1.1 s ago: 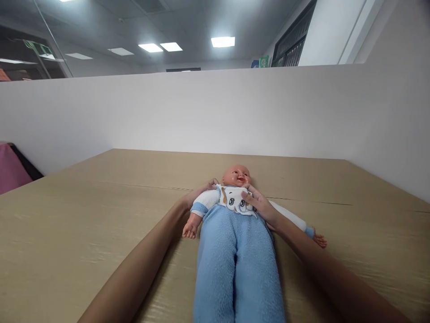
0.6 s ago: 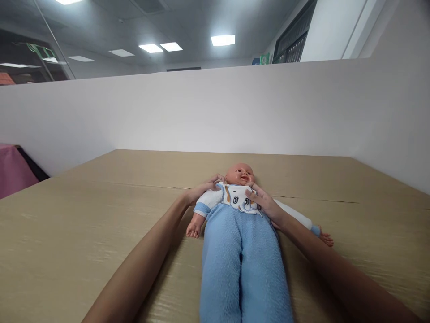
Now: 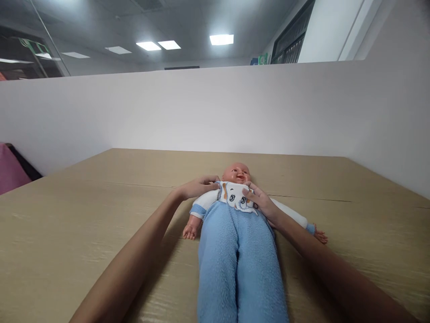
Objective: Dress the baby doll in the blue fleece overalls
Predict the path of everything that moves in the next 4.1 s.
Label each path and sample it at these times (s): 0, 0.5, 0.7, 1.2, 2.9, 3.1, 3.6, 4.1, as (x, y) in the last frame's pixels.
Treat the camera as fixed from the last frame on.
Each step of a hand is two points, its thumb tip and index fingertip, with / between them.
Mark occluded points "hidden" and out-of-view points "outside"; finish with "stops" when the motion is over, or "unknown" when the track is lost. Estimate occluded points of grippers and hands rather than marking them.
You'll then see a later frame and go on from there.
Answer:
baby doll in blue fleece overalls: (237, 221) (237, 221) (237, 221) (237, 221) (236, 226) stops
left hand: (222, 186)/(220, 190) (220, 188)/(221, 188) (220, 190)/(222, 188) (217, 186)/(221, 190) (196, 210)/(195, 202) (195, 208)/(192, 205) (217, 193)/(216, 185) (262, 199)/(262, 198)

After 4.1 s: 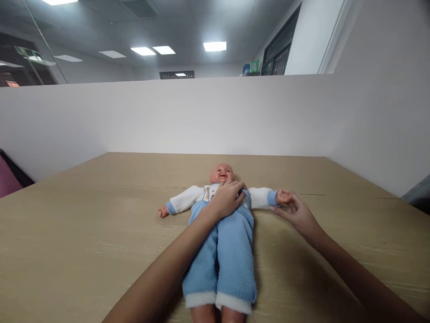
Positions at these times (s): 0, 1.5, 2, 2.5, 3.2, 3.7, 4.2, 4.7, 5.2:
left hand: (246, 194)/(247, 193) (240, 183)/(235, 181) (235, 180)/(232, 179) (233, 186)/(233, 184) (234, 184)/(230, 185) (199, 198)/(199, 199) (199, 199)/(196, 207) stops

